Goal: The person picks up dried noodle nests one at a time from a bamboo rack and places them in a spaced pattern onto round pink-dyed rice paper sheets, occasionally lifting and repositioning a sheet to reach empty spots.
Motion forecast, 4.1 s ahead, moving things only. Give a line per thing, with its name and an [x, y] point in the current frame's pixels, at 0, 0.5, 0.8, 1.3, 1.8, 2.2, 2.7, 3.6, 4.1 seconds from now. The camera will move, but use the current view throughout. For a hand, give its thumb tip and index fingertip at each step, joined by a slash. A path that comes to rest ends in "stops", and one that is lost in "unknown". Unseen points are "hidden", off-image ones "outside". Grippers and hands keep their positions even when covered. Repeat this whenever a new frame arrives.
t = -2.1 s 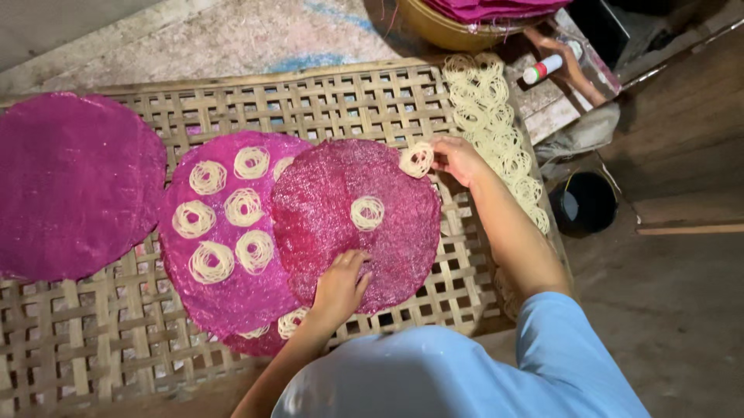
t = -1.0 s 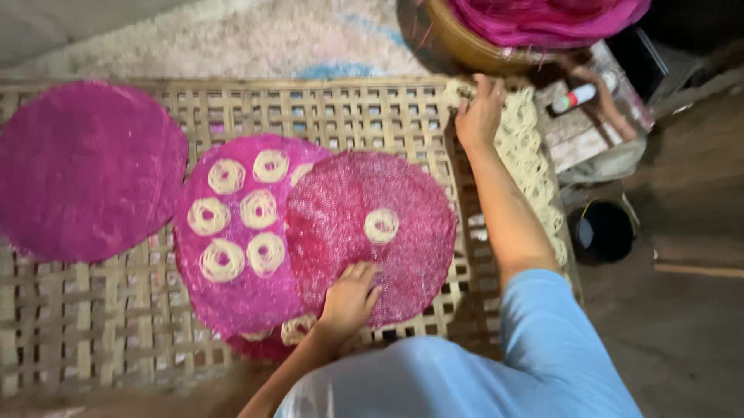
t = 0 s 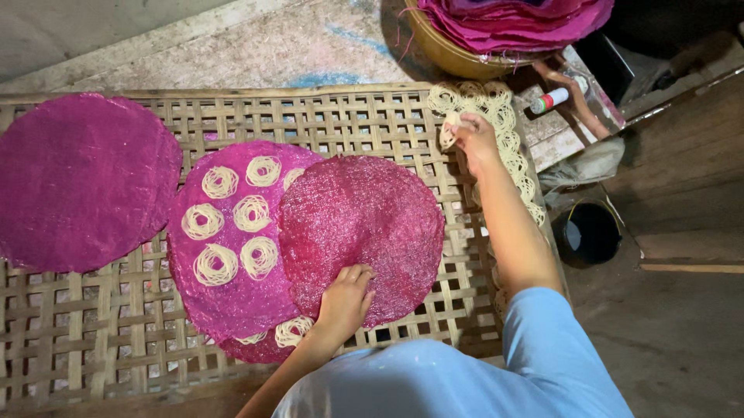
dark red round sheet: [362, 239] [362, 239] [362, 239] [364, 247] [237, 201] outside [60, 244] stops
noodle nest: hidden hidden hidden hidden [280, 264] [280, 264] [318, 244] [462, 166] [460, 167]
left hand: [373, 293]/[374, 276] [366, 282]/[368, 272] [317, 251]/[298, 226] [297, 242]/[287, 238] [79, 257]/[78, 220] outside [181, 253]/[175, 233] [323, 201]/[315, 184] [341, 200]/[334, 193]
right hand: [452, 122]/[455, 110] [450, 122]/[460, 99] [446, 171]/[454, 157] [425, 292]/[426, 282] [371, 307]/[368, 301] [287, 285]/[289, 277] [317, 236]/[317, 233] [461, 158]/[471, 142] [467, 170]/[480, 151]

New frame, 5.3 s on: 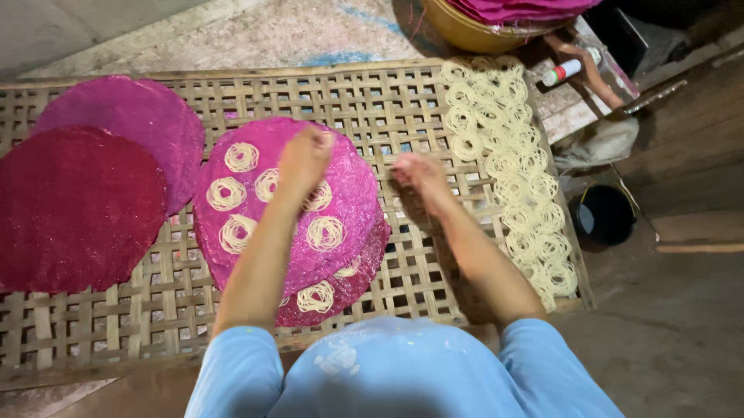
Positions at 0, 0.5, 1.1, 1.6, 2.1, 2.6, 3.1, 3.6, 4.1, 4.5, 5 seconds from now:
noodle nest: [323, 139] [460, 178] [462, 185] stops
noodle nest: [317, 195] [317, 195] [333, 191] [466, 201] [472, 205] [470, 215] stops
noodle nest: [325, 233] [325, 233] [325, 233] [325, 233] [329, 237] [433, 244] [479, 233] [477, 242] stops
noodle nest: [269, 227] [269, 227] [269, 227] [269, 227] [269, 227] [269, 227] [272, 232] [387, 265] [484, 256] [484, 268] [484, 268]
noodle nest: [237, 233] [237, 233] [237, 233] [237, 233] [237, 233] [237, 233] [237, 233] [237, 233] [230, 238] [291, 263] [485, 289]
left hand: [333, 140]/[323, 139] [303, 214]/[300, 191] [335, 205]/[333, 201] [313, 246]/[308, 219] [314, 242]/[313, 233] [300, 249]/[288, 225] [258, 238]/[249, 229] [322, 286]/[322, 262] [214, 253]/[202, 244] [294, 286]/[290, 273] [257, 202]/[234, 174]
right hand: [404, 159]/[400, 157] [461, 179]/[464, 166] [414, 205]/[415, 205] [463, 199]/[464, 186] [478, 201]/[490, 187] [438, 241]/[436, 229] [486, 234]/[495, 217] [399, 265]/[394, 255] [490, 266]/[501, 248] [374, 286]/[362, 280] [488, 296]/[496, 279]

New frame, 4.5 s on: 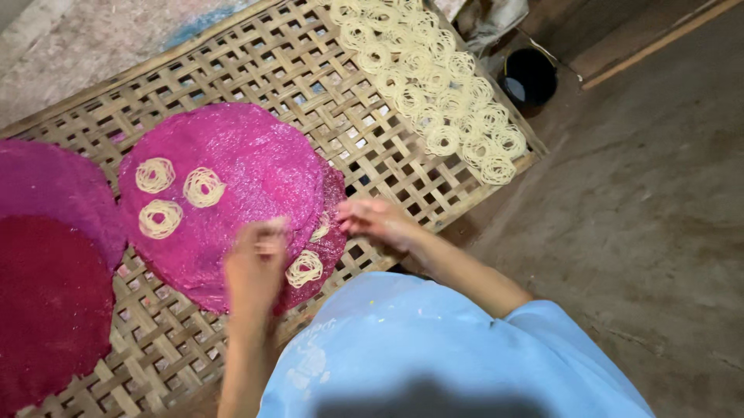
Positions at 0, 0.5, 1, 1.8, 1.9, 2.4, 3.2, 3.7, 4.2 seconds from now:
noodle nest: [272, 232] [452, 169] stops
noodle nest: [203, 187] [203, 187] [203, 187] [209, 184] [208, 185] [205, 186] [456, 192] [473, 187] [471, 181]
left hand: [283, 239]/[273, 232] [206, 186]/[167, 169] [160, 165]/[145, 161] [184, 176]/[182, 171] [185, 173]/[187, 171] [194, 178]/[183, 168] [321, 238]/[320, 213] [225, 234]/[222, 215] [152, 212]/[128, 204]
right hand: [356, 208]/[343, 210] [457, 171]/[457, 155] [469, 158]/[479, 138] [335, 203]/[326, 192] [333, 203]/[324, 193] [337, 209]/[330, 204] [468, 182]/[463, 178] [481, 192]/[485, 177] [500, 152]/[503, 143]

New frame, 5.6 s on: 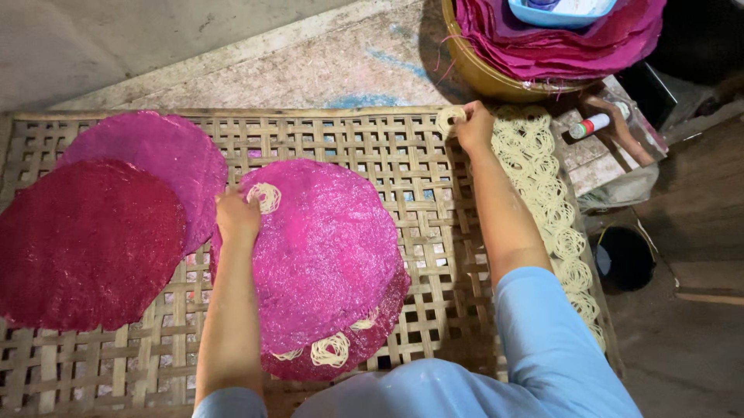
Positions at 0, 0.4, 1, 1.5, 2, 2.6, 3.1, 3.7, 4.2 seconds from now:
bright pink round sheet: [307, 250] [307, 250] [321, 248] [312, 248] [376, 228] [87, 209] [61, 264] [77, 268] [77, 268]
noodle nest: [264, 197] [267, 193] [423, 160] [455, 142] [460, 150] stops
noodle nest: hidden hidden hidden hidden hidden [346, 248] [340, 239] [449, 181] [459, 180]
left hand: [259, 192]/[242, 180] [268, 191]/[259, 186] [319, 217]/[309, 200] [255, 240]/[220, 222] [372, 302]/[379, 288] outside outside [320, 204]/[312, 179] [322, 195]/[315, 177]
right hand: [452, 106]/[459, 101] [457, 114]/[464, 95] [428, 147]/[422, 147] [462, 138]/[466, 124] [439, 221]/[440, 207] [370, 258]/[366, 251] [340, 251]/[344, 246] [449, 169]/[456, 155] [465, 181]/[476, 160]

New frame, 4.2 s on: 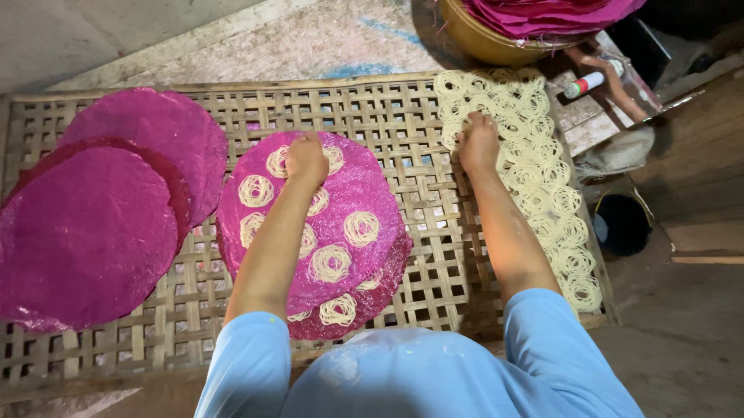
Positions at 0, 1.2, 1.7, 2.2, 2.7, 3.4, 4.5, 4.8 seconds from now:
noodle nest: [330, 159] [458, 166] [460, 171] stops
noodle nest: [317, 200] [317, 200] [387, 220] [466, 201] stops
noodle nest: [362, 228] [362, 228] [363, 231] [364, 234] [406, 247] [474, 226] [470, 235] [470, 235]
noodle nest: [330, 264] [330, 264] [330, 264] [330, 264] [330, 264] [336, 274] [480, 257] [477, 263]
noodle nest: [305, 240] [305, 240] [305, 240] [305, 240] [305, 240] [305, 240] [298, 250] [296, 255]
left hand: [321, 151]/[313, 135] [308, 198]/[300, 188] [387, 240]/[385, 213] [358, 241]/[354, 222] [408, 269]/[400, 248] [332, 277]/[334, 263] [291, 255]/[287, 245] [296, 266]/[291, 256]
right hand: [459, 132]/[469, 109] [465, 158]/[466, 140] [400, 214]/[390, 219] [467, 201]/[474, 187] [420, 243]/[405, 247] [486, 231]/[491, 217] [488, 262]/[496, 248] [488, 265]/[505, 254]

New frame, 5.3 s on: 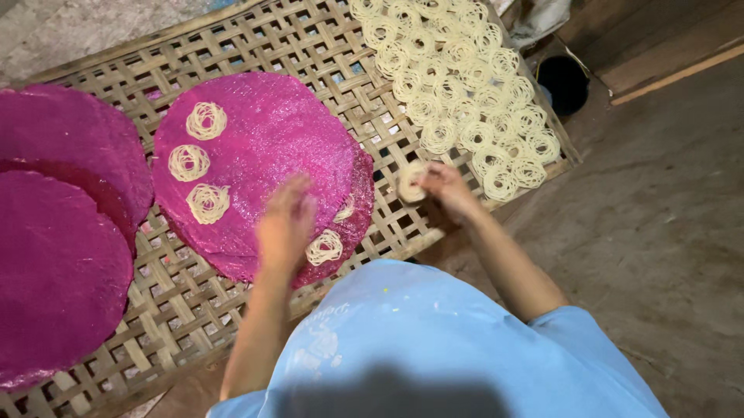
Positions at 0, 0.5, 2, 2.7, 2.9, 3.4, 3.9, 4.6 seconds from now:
noodle nest: [414, 181] [450, 162] [456, 160] stops
noodle nest: [208, 203] [213, 202] [463, 186] [472, 183] [473, 181] [474, 183] [490, 179] [470, 181]
noodle nest: [188, 163] [188, 163] [190, 163] [282, 172] [323, 189] [354, 216] [354, 218] [371, 210]
left hand: [311, 204]/[306, 185] [196, 184]/[176, 171] [185, 154]/[170, 149] [271, 171]/[267, 165] [333, 194]/[331, 192] [360, 219]/[359, 211] [354, 221]/[351, 214] [380, 214]/[380, 208]
right hand: [418, 179]/[411, 174] [457, 157]/[463, 144] [469, 184]/[477, 174] [484, 171]/[493, 157] [493, 177]/[495, 170] [486, 178]/[491, 175] [496, 173]/[500, 165] [480, 179]/[492, 158]

